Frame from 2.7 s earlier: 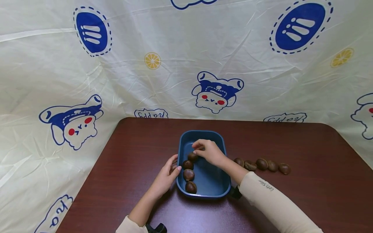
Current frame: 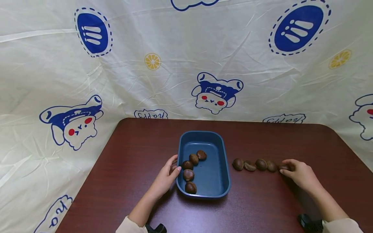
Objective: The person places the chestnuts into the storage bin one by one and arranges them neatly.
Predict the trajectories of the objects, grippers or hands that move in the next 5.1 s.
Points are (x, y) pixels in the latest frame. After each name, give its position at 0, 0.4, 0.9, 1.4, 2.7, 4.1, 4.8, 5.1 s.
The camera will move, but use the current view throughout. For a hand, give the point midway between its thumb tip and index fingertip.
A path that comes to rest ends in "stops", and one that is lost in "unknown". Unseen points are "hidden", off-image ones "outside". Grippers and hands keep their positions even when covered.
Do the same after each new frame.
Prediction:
brown chestnut: (284, 168) (278, 158) (237, 151) (207, 167) (203, 188) stops
right hand: (285, 165) (279, 156) (241, 150) (210, 166) (204, 177) (272, 157) (272, 164) (271, 160)

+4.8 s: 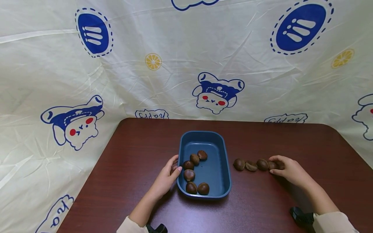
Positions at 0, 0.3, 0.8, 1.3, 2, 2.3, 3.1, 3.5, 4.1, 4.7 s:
brown chestnut: (273, 166) (272, 163) (261, 156) (228, 158) (203, 168) (202, 172) (200, 176) stops
right hand: (273, 164) (273, 161) (262, 154) (231, 158) (206, 168) (206, 171) (206, 167) (215, 159) (252, 150) (263, 159)

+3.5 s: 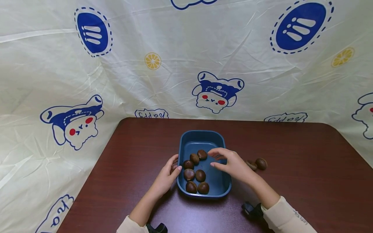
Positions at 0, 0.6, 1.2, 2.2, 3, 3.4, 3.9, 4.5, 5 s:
brown chestnut: (261, 164) (261, 163) (261, 162) (251, 153) (210, 156) (202, 160) (200, 165) stops
right hand: (215, 158) (252, 149) (263, 158) (253, 150) (212, 155) (205, 160) (204, 162) (207, 156) (224, 148)

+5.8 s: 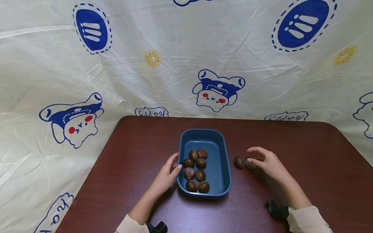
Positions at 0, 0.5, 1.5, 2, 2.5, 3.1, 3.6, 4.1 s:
brown chestnut: (251, 164) (250, 163) (241, 149) (221, 139) (202, 139) (196, 143) (190, 147) (191, 146)
right hand: (252, 154) (253, 160) (244, 146) (225, 138) (206, 138) (199, 141) (199, 143) (203, 138)

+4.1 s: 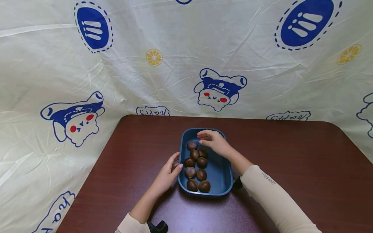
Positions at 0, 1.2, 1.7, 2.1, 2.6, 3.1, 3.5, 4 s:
brown chestnut: (240, 162) (240, 162) (240, 161) (240, 160) (239, 151) (227, 141) (213, 140) (204, 143)
right hand: (205, 138) (242, 152) (243, 160) (244, 158) (242, 149) (231, 141) (216, 139) (207, 141)

